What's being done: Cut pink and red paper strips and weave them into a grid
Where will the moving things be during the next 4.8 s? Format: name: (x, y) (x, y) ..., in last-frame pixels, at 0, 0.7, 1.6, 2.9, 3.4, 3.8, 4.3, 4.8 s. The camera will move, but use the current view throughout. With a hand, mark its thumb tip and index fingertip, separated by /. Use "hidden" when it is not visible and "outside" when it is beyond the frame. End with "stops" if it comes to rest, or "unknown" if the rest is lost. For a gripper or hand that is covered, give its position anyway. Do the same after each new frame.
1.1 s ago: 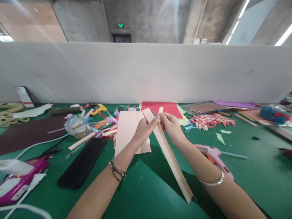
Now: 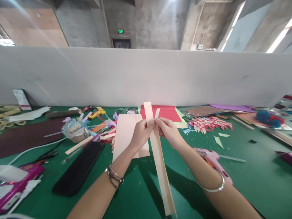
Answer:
wide pale pink paper strip: (158, 157) (157, 149) (154, 137) (147, 146) (151, 131) (151, 136) (153, 138) (152, 136)
thin pale pink paper offcut: (157, 114) (161, 113) (164, 112) (170, 119) (162, 118) (165, 118) (168, 113) (160, 116)
left hand: (157, 120)/(155, 128) (156, 120)/(154, 128) (156, 117)/(155, 126) (154, 119)/(151, 132) (154, 121)/(153, 130) (154, 120)/(152, 131) (157, 120)/(150, 130) (151, 117)/(144, 129)
right hand: (155, 119)/(160, 128) (159, 116)/(161, 126) (160, 116)/(162, 127) (153, 120)/(158, 133) (157, 122)/(158, 129) (155, 119)/(159, 133) (160, 115)/(161, 130) (154, 120)/(160, 133)

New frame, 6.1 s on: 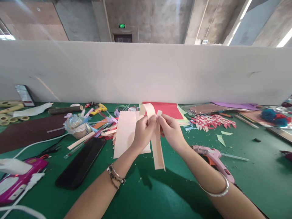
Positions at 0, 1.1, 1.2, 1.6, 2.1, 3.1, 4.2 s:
wide pale pink paper strip: (156, 133) (154, 116) (153, 113) (151, 112) (152, 111) (154, 115) (152, 110)
right hand: (158, 116)/(163, 127) (159, 115)/(163, 126) (158, 115)/(163, 128) (161, 114)/(162, 125) (159, 115)/(163, 127) (164, 112)/(166, 125) (159, 116)/(164, 127)

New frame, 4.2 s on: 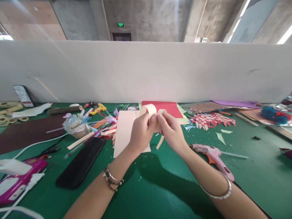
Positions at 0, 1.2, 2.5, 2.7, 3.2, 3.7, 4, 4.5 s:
wide pale pink paper strip: (151, 109) (150, 110) (139, 115) (143, 117) (160, 163) (163, 135) (155, 135) (175, 172)
thin pale pink paper offcut: (161, 112) (161, 114) (148, 106) (140, 91) (160, 112) stops
left hand: (155, 115)/(148, 126) (157, 114)/(153, 130) (142, 118)/(145, 114) (142, 126)/(145, 132) (147, 160)/(144, 175) (151, 132)/(148, 145) (151, 135)/(152, 140) (147, 180)/(145, 182)
right hand: (158, 115)/(163, 127) (158, 114)/(161, 127) (155, 103)/(157, 105) (154, 88)/(153, 89) (166, 109)/(167, 108) (162, 95)/(158, 99) (162, 137)/(159, 137) (162, 182)/(162, 184)

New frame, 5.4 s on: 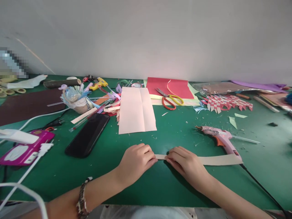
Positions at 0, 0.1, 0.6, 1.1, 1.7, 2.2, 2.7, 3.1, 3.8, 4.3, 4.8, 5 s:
wide pale pink paper strip: (202, 161) (201, 161) (201, 160) (201, 157) (201, 157) (197, 155) (197, 155) (196, 153) (190, 153) (165, 158) (165, 160) (164, 161)
left hand: (156, 158)/(152, 161) (156, 157)/(151, 160) (155, 154)/(149, 158) (154, 153)/(149, 157) (144, 153)/(142, 157) (150, 159)/(151, 163) (150, 155)/(143, 161) (147, 155)/(142, 160) (156, 160)/(153, 164) (159, 164)/(156, 163) (154, 159)/(150, 165) (155, 158)/(149, 164)
right hand: (169, 158)/(168, 162) (168, 157)/(169, 162) (167, 155)/(171, 159) (167, 153)/(172, 158) (166, 154)/(173, 158) (166, 158)/(166, 161) (165, 155)/(171, 160) (163, 155)/(171, 159) (159, 158)/(164, 162) (166, 159)/(167, 164) (171, 161)/(170, 164) (169, 159)/(172, 163)

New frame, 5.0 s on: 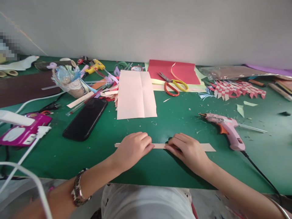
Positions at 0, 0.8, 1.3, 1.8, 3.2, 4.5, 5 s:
wide pale pink paper strip: (162, 146) (161, 145) (160, 146) (152, 146) (169, 143) (178, 142) (179, 141)
left hand: (153, 143)/(147, 149) (152, 142)/(144, 147) (133, 144)/(127, 148) (137, 146)/(132, 150) (151, 184)/(148, 147) (133, 145)/(129, 148) (132, 143)/(127, 148)
right hand: (167, 145)/(169, 149) (166, 143)/(173, 147) (166, 143)/(173, 147) (156, 144)/(162, 149) (149, 143)/(156, 146) (141, 144)/(148, 145) (142, 143)/(147, 145)

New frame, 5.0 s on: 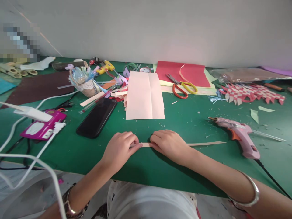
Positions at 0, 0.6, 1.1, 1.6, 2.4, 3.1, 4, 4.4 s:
wide pale pink paper strip: (188, 144) (189, 144) (188, 145) (187, 145) (159, 147) (166, 146) (165, 145) (174, 145)
left hand: (141, 143)/(135, 147) (140, 156)/(144, 145) (153, 190)/(150, 147) (134, 182)/(134, 147) (163, 190)/(157, 149) (167, 191)/(160, 147) (164, 188)/(155, 147) (180, 193)/(174, 148)
right hand: (150, 143)/(155, 145) (151, 143)/(155, 145) (150, 143)/(155, 145) (151, 143)/(155, 145) (160, 147)/(164, 149) (173, 144)/(179, 146) (182, 144)/(187, 146) (181, 144)/(187, 146)

